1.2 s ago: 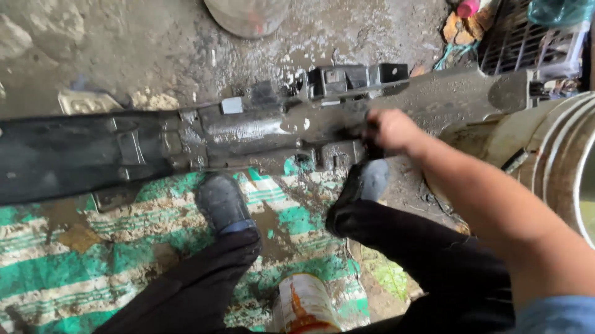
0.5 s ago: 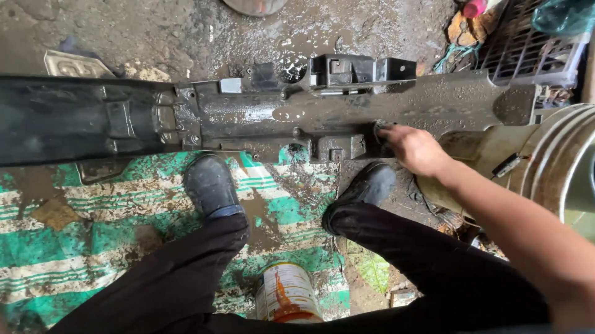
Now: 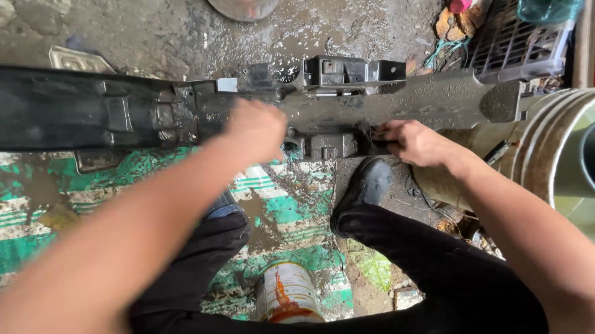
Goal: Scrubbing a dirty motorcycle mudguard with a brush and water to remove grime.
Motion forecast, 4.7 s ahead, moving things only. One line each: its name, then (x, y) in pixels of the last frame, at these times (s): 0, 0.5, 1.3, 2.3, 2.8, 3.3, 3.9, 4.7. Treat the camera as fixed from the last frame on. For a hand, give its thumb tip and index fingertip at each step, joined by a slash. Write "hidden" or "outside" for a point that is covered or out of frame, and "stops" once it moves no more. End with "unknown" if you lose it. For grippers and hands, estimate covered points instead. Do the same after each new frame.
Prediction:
small dark scrubbing rag: (374, 135) (360, 135) (349, 142) (345, 136) (329, 135) (314, 140) (304, 139) (310, 137)
left hand: (273, 157)/(271, 124) (330, 165)/(330, 138) (324, 164)/(326, 133) (297, 145)/(297, 137) stops
right hand: (389, 149)/(386, 149) (361, 149)/(371, 144) (357, 162)/(364, 160) (352, 144)/(351, 142) (339, 144)/(339, 143) (310, 144)/(313, 140) (298, 142)/(302, 139) (316, 154)/(320, 148)

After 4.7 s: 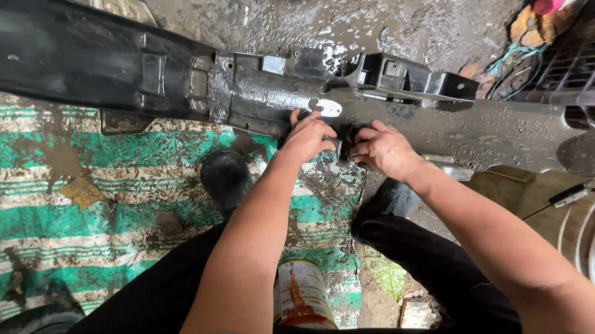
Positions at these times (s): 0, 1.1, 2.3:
right hand: (355, 163)/(360, 157) (347, 149)/(353, 131) (359, 161)/(342, 160)

